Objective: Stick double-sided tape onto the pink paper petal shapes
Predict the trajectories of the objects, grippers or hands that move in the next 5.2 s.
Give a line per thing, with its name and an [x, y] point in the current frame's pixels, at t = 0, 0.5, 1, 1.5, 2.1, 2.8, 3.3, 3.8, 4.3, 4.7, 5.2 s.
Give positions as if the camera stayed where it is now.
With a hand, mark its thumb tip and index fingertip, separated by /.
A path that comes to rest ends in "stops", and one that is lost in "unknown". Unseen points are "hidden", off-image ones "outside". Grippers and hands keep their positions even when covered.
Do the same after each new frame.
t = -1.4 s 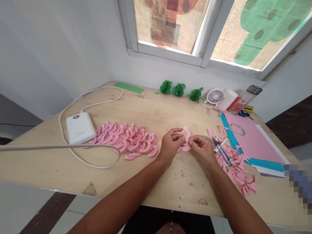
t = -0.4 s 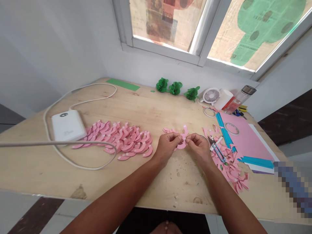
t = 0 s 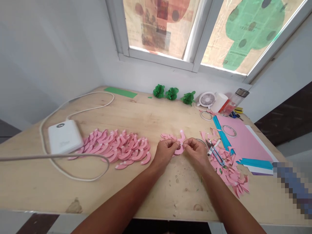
left hand: [181, 143]/[181, 148] [182, 144]/[181, 150] [184, 146]/[182, 149] [182, 146]/[181, 149] [183, 146]/[182, 149] [183, 144]/[181, 147] [184, 145]/[181, 147] [187, 152]/[184, 152] [186, 150]/[183, 148] stops
right hand: [184, 145]/[184, 147] [184, 146]/[184, 147] [184, 146]/[184, 148] [185, 146]/[184, 147] [185, 145]/[185, 146] [185, 145]/[185, 148] [184, 145]/[186, 148] [187, 145]/[188, 147] [204, 136]/[202, 136] [216, 138]/[213, 138] [213, 142]/[210, 140]

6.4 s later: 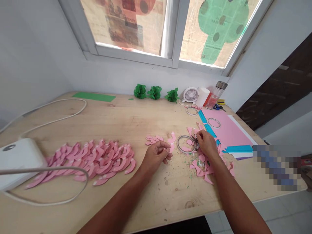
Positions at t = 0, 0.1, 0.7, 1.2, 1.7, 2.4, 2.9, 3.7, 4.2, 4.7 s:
pink paper petal shape: [172, 143] [172, 143] [171, 141] [164, 138] [164, 137] [168, 138] stops
left hand: [171, 150]/[169, 149] [171, 150]/[169, 149] [170, 149]/[168, 146] [165, 144]/[160, 140] [165, 143]/[159, 139] [167, 145]/[168, 146] [167, 144]/[170, 142] stops
right hand: [199, 135]/[197, 137] [198, 135]/[197, 137] [197, 134]/[196, 136] [197, 131]/[196, 132] [167, 144]/[166, 144] [172, 142]/[171, 142] [170, 144]/[168, 144] stops

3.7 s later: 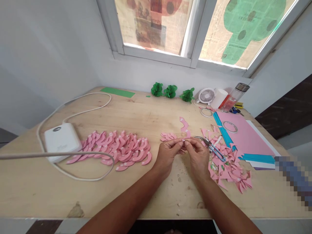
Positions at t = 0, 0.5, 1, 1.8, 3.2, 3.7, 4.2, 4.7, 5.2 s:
pink paper petal shape: [186, 133] [186, 134] [185, 134] [182, 133] [182, 133] [183, 133] [181, 133] [179, 133] [185, 134]
left hand: [185, 144]/[187, 141] [185, 143]/[187, 139] [184, 143]/[187, 140] [181, 141]/[182, 139] [180, 142]/[183, 140] [180, 141]/[182, 139] [175, 140]/[178, 140] [174, 139]/[176, 139] [180, 141]/[183, 141]
right hand: [187, 143]/[185, 142] [187, 142]/[184, 142] [186, 143]/[184, 142] [186, 145]/[180, 141] [183, 146]/[179, 142] [182, 146]/[178, 141] [176, 149]/[175, 138] [174, 152]/[174, 137] [185, 142]/[185, 136]

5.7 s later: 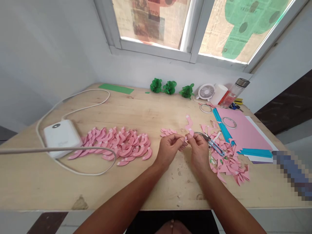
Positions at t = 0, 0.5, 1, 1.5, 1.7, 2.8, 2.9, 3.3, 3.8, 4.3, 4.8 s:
pink paper petal shape: [189, 132] [188, 132] [187, 131] [189, 130] [188, 131] [178, 133] [178, 133] [177, 136] stops
left hand: [186, 139]/[187, 141] [185, 138]/[185, 142] [186, 140]/[186, 146] [187, 141]/[185, 136] [188, 143]/[188, 138] [185, 138]/[182, 129] [183, 137]/[181, 129] [180, 134]/[180, 131] [178, 133]/[176, 133] stops
right hand: [189, 136]/[188, 138] [189, 136]/[186, 138] [189, 136]/[187, 141] [190, 136]/[189, 140] [189, 137]/[188, 139] [183, 143]/[181, 146] [183, 142]/[182, 146] [184, 139]/[182, 144] [200, 133]/[196, 133] [211, 135]/[208, 135] [210, 137]/[208, 136]

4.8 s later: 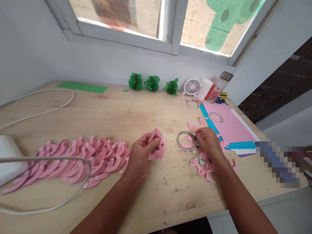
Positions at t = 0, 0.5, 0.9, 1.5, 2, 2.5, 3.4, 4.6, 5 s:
pink paper petal shape: [157, 144] [158, 144] [157, 144] [157, 145] [158, 145] [158, 145] [163, 148] [165, 151] [166, 151]
left hand: [160, 140]/[160, 138] [162, 140]/[160, 138] [161, 140]/[160, 138] [161, 140]/[160, 138] [161, 139]/[161, 138] [161, 140]/[161, 140] [167, 144]/[166, 137] [170, 147]/[171, 144] [170, 148]/[171, 145]
right hand: [198, 136]/[196, 134] [197, 137]/[195, 136] [197, 137]/[195, 136] [194, 136]/[195, 138] [194, 136]/[194, 139] [193, 135]/[193, 137] [189, 139]/[191, 141] [172, 143]/[171, 145] [172, 144]/[171, 146]

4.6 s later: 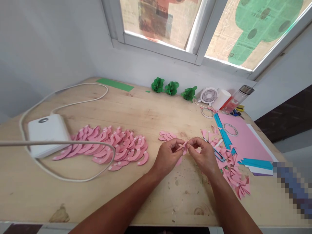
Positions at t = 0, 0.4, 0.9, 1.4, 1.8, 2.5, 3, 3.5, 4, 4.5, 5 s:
left hand: [187, 148]/[188, 147] [187, 149]/[188, 148] [188, 149]/[188, 147] [188, 148]/[187, 146] [186, 147]/[186, 147] [185, 148]/[183, 153] stops
right hand: [189, 145]/[187, 148] [189, 147]/[187, 148] [189, 147]/[187, 148] [187, 146]/[187, 148] [189, 145]/[188, 148] [195, 141]/[194, 145] [211, 142]/[208, 141] [209, 142]/[207, 142] stops

